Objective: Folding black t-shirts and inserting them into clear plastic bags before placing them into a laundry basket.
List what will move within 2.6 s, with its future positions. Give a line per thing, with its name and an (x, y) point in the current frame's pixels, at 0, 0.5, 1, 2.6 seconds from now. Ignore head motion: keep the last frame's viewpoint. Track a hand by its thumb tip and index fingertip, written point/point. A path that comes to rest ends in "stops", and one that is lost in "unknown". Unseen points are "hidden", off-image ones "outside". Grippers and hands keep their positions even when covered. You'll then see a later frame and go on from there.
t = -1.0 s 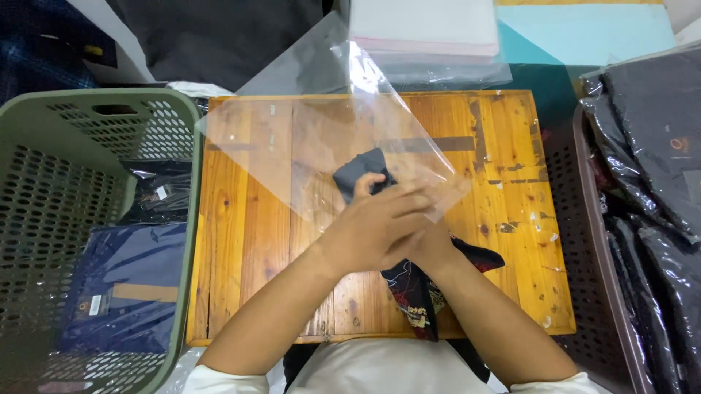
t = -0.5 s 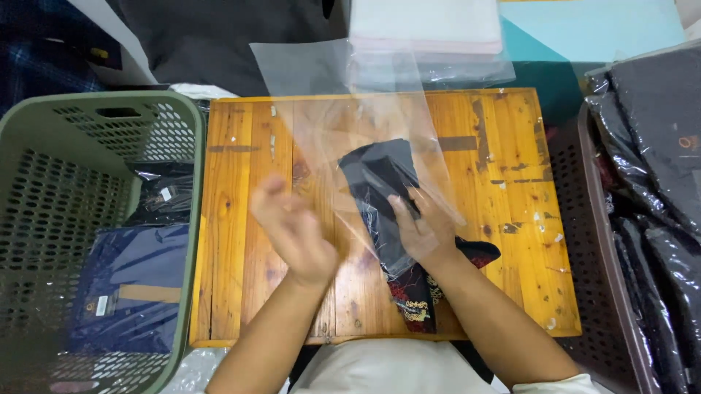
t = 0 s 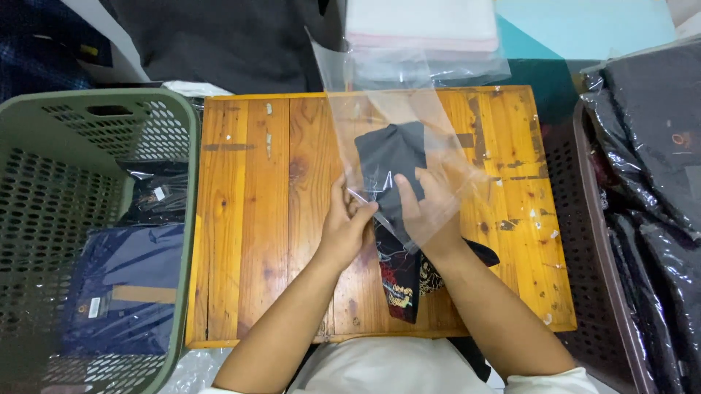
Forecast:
black embroidered t-shirt: (401, 222) (403, 214) (395, 211) (397, 195)
clear plastic bag: (396, 137) (406, 131) (419, 141) (407, 144)
left hand: (379, 204)/(349, 172) (350, 192)/(348, 175) (358, 196)/(362, 180) (348, 221)/(324, 181)
right hand: (401, 177)/(402, 174) (401, 163)/(416, 163) (411, 158)/(411, 162) (415, 166)/(440, 127)

